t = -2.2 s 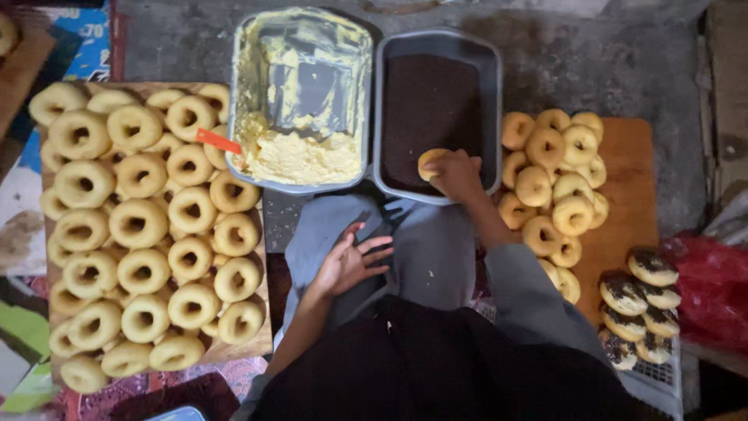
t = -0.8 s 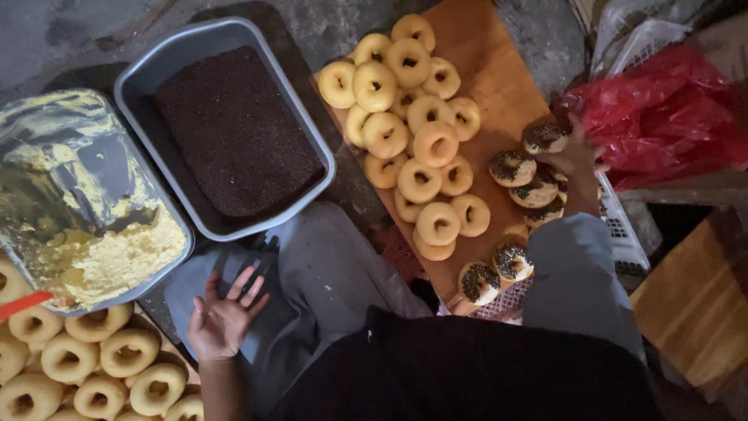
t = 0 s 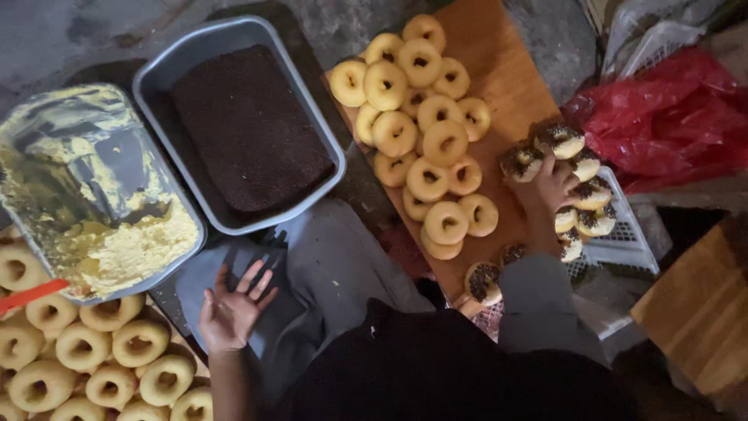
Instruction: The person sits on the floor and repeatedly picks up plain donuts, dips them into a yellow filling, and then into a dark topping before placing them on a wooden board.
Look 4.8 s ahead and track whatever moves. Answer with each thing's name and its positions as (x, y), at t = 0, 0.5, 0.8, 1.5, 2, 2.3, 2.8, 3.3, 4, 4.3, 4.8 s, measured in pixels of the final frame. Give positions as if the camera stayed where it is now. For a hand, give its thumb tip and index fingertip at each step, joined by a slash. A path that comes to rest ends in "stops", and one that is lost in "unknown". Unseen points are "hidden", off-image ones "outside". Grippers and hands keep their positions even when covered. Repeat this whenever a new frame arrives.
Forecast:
ring donut: (445, 143) (447, 110) (432, 105) (92, 378) (16, 360) (52, 388) (20, 384) (211, 177) (442, 129) (533, 109) (517, 112)
ring donut: (439, 113) (439, 113) (348, 191) (102, 399) (74, 382) (94, 380) (87, 381) (191, 303) (179, 276) (214, 245) (292, 231)
left hand: (203, 294)/(226, 263) (201, 292)/(221, 264) (212, 288)/(230, 263) (120, 355)/(145, 320) (109, 353)/(118, 325) (124, 344)/(135, 316) (120, 337)/(130, 316) (206, 281)/(217, 261) (180, 284)/(201, 248) (199, 267)/(218, 231) (283, 220)/(283, 206)
right hand: (501, 180)/(551, 148) (443, 113)/(470, 101) (429, 107)/(449, 96) (164, 329)/(151, 311) (116, 310)/(99, 308) (136, 327)/(122, 317) (139, 320)/(108, 316) (251, 160)/(244, 142) (477, 132)/(472, 124) (564, 100)/(561, 91) (365, 190)/(353, 183)

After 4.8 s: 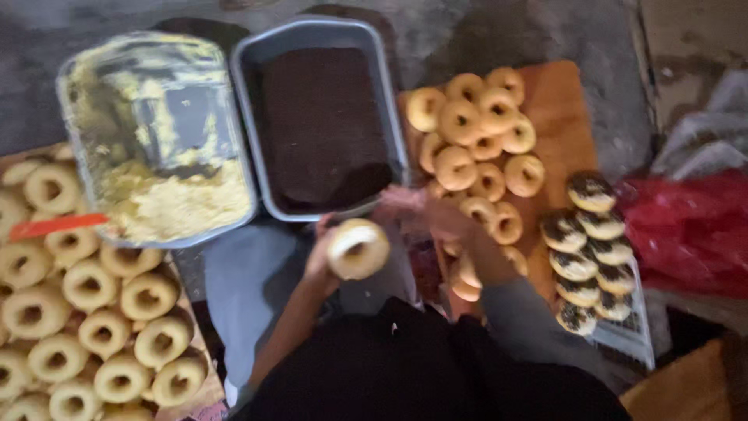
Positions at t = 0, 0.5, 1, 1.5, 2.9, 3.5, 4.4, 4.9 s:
ring donut: (356, 249) (322, 149) (525, 159) (588, 175) (577, 158) stops
ring donut: (524, 174) (524, 174) (524, 174) (524, 174) (535, 141) (366, 185) (133, 230) (161, 212)
ring donut: (497, 110) (497, 110) (497, 110) (497, 110) (497, 110) (350, 199) (190, 257) (190, 252)
left hand: (333, 228)/(333, 213) (256, 247)/(273, 230) (240, 252)/(262, 233) (242, 241)/(259, 228) (227, 246)/(246, 227) (308, 242)/(307, 217) (110, 297)/(131, 267) (129, 297)/(142, 267)
right hand: (416, 220)/(406, 210) (331, 155)/(323, 137) (546, 174)/(539, 164) (615, 179)/(622, 180) (522, 137)/(572, 130) (372, 183)/(367, 168) (143, 248)/(126, 231) (159, 232)/(143, 214)

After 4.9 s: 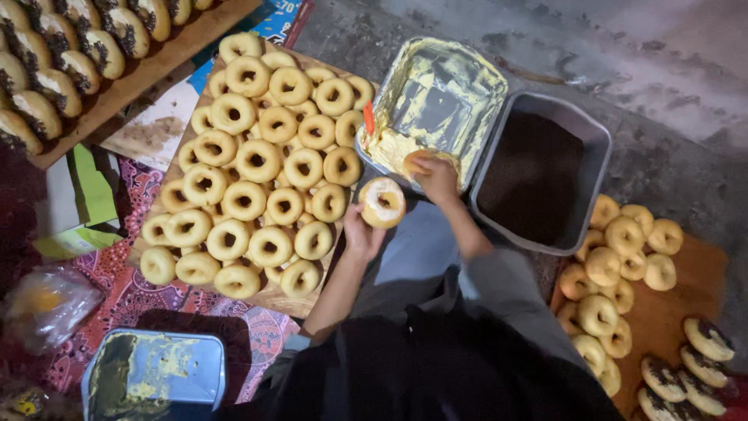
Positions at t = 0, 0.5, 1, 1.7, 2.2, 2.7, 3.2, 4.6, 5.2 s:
ring donut: (423, 165) (424, 209) (490, 211) (538, 208) (679, 355) (688, 370) stops
ring donut: (381, 202) (405, 211) (438, 220) (449, 238) (455, 234) (474, 238) (543, 217) hidden (690, 338)
ring donut: (659, 271) (659, 271) (659, 271) (659, 271) (659, 271) (659, 271) (659, 271) (659, 271) (672, 238)
left hand: (360, 202)/(381, 189) (388, 196)/(411, 191) (412, 206)/(437, 199) (426, 227)/(449, 226) (431, 219)/(448, 215) (453, 218)/(475, 226) (472, 226)/(489, 232) (468, 211)/(482, 218) (471, 213)/(486, 216)
right hand: (410, 176)/(412, 159) (429, 237)/(434, 215) (467, 235)/(487, 208) (543, 221)/(545, 211) (685, 371)/(687, 364) (654, 334)/(662, 330) (548, 219)/(554, 208) (687, 313)/(678, 328) (666, 245)/(664, 248)

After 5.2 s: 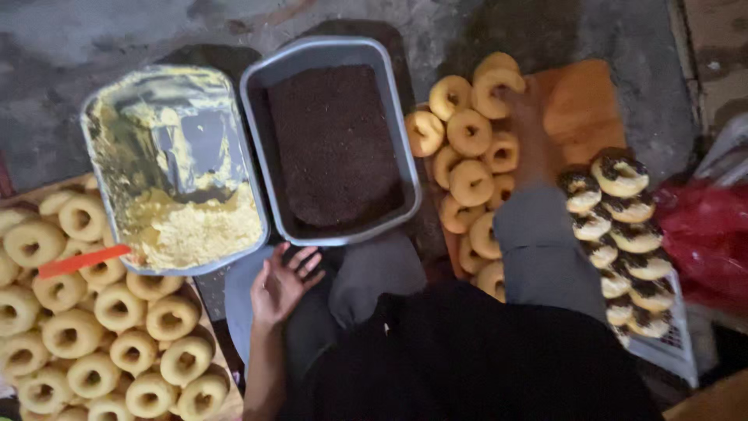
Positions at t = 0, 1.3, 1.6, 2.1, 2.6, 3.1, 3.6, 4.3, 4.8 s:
ring donut: (499, 92) (103, 317) (104, 367) (109, 374) (138, 401) (317, 190) (417, 210) (609, 138) (608, 147)
ring donut: (497, 67) (219, 287) (210, 296) (217, 292) (230, 285) (277, 273) (262, 285) (290, 276) (366, 217)
left hand: (264, 263)/(287, 246) (155, 323)/(168, 299) (154, 323)/(172, 294) (152, 323)/(178, 297) (176, 324)/(205, 290) (234, 287)/(257, 264) (232, 291)/(252, 267) (253, 273)/(291, 251) (303, 255)/(318, 250)
right hand: (503, 99)/(507, 100) (181, 279)/(157, 273) (191, 315)/(163, 311) (201, 324)/(164, 317) (217, 336)/(204, 309) (342, 180)/(338, 155) (458, 201)/(444, 186) (626, 149)/(643, 149) (370, 208)/(357, 198)

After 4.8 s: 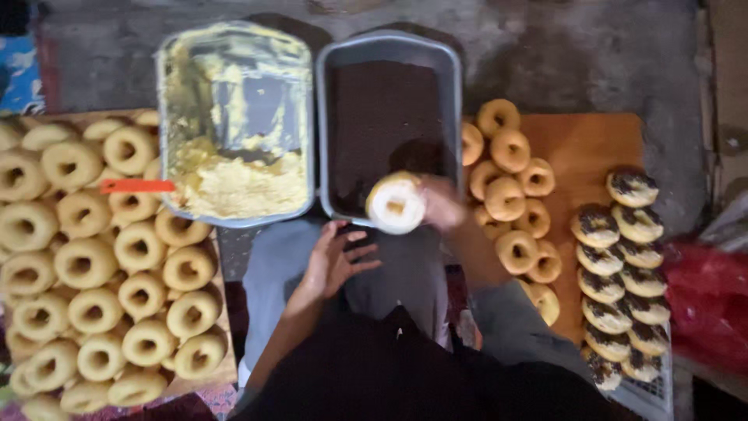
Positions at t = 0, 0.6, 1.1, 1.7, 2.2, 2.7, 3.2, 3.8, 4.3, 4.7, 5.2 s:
ring donut: (396, 205) (454, 192) (546, 181) (398, 190) (607, 152) (623, 151) (615, 151) stops
ring donut: (510, 150) (510, 150) (510, 150) (510, 150) (510, 150) (510, 150) (510, 150) (489, 132) (459, 136) (268, 263) (146, 247)
ring donut: (499, 118) (499, 118) (499, 118) (499, 118) (499, 118) (499, 118) (499, 118) (499, 118) (434, 156) (254, 248) (187, 265)
left hand: (332, 229)/(346, 228) (273, 242)/(297, 236) (266, 237)/(295, 228) (259, 237)/(289, 226) (252, 236)/(287, 223) (255, 230)/(292, 218) (253, 230)/(289, 218) (257, 223)/(293, 213) (290, 243)/(333, 232) (246, 259)/(244, 236) (144, 284)/(177, 256)
right hand: (407, 195)/(394, 184) (481, 182)/(472, 176) (581, 183)/(565, 169) (397, 169)/(392, 165) (627, 158)/(641, 153) (612, 178)/(644, 146) (595, 173)/(655, 139) (483, 126)/(520, 97) (444, 150)/(463, 130) (292, 275)/(288, 253) (195, 260)/(176, 244)

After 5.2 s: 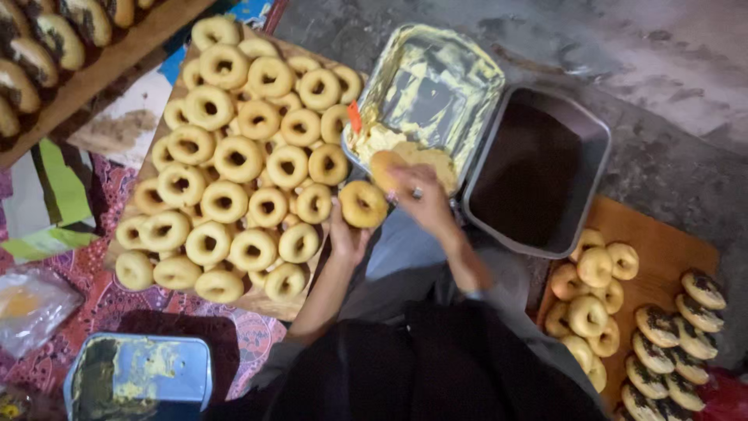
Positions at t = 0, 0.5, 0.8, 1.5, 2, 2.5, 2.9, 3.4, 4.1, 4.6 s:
ring donut: (389, 172) (368, 202) (393, 190) (533, 198) (564, 251) (688, 307) (695, 303) stops
ring donut: (362, 203) (360, 216) (373, 215) (429, 239) (431, 241) (428, 228) (446, 247) (518, 209) (637, 284) (668, 289)
left hand: (333, 200)/(360, 192) (336, 197)/(368, 190) (341, 200)/(374, 194) (405, 219)/(435, 223) (412, 222)/(439, 222) (422, 213)/(446, 211) (443, 224)/(463, 233) (446, 228)/(465, 231) (446, 220)/(464, 224) (449, 219)/(465, 222)
right hand: (390, 201)/(388, 182) (386, 220)/(380, 203) (398, 207)/(393, 188) (528, 200)/(529, 188) (584, 261)/(574, 246) (689, 320)/(698, 317) (656, 295)/(653, 287) (529, 212)/(526, 201) (653, 306)/(656, 293) (704, 315)/(703, 316)

